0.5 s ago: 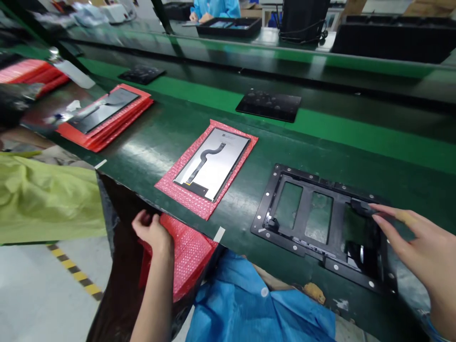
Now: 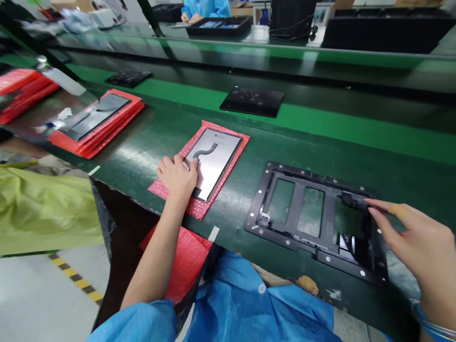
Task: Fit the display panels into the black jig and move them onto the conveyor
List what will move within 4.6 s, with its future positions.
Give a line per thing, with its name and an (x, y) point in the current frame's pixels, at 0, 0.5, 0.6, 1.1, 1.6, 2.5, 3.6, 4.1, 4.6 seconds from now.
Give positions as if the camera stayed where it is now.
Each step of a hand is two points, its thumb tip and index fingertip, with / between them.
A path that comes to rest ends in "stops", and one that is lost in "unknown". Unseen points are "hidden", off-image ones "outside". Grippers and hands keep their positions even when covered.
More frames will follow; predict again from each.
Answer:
display panel with silver back and black glass front: (208, 163) (207, 164) (202, 159) (280, 184) (304, 195) (338, 211) (337, 219) (336, 218) (310, 208)
red bubble wrap bag: (201, 170) (201, 170) (201, 170) (201, 170) (189, 200) (174, 250) stops
left hand: (196, 161)/(185, 161) (190, 160)/(179, 167) (183, 158)/(170, 163) (264, 195)/(264, 170) (206, 189)/(200, 179) (245, 194)/(245, 174) (273, 210)/(280, 189) (273, 210)/(280, 190) (350, 276)/(361, 249)
right hand: (374, 210)/(369, 201) (374, 206)/(366, 201) (376, 205)/(368, 200) (298, 232)/(276, 217) unknown

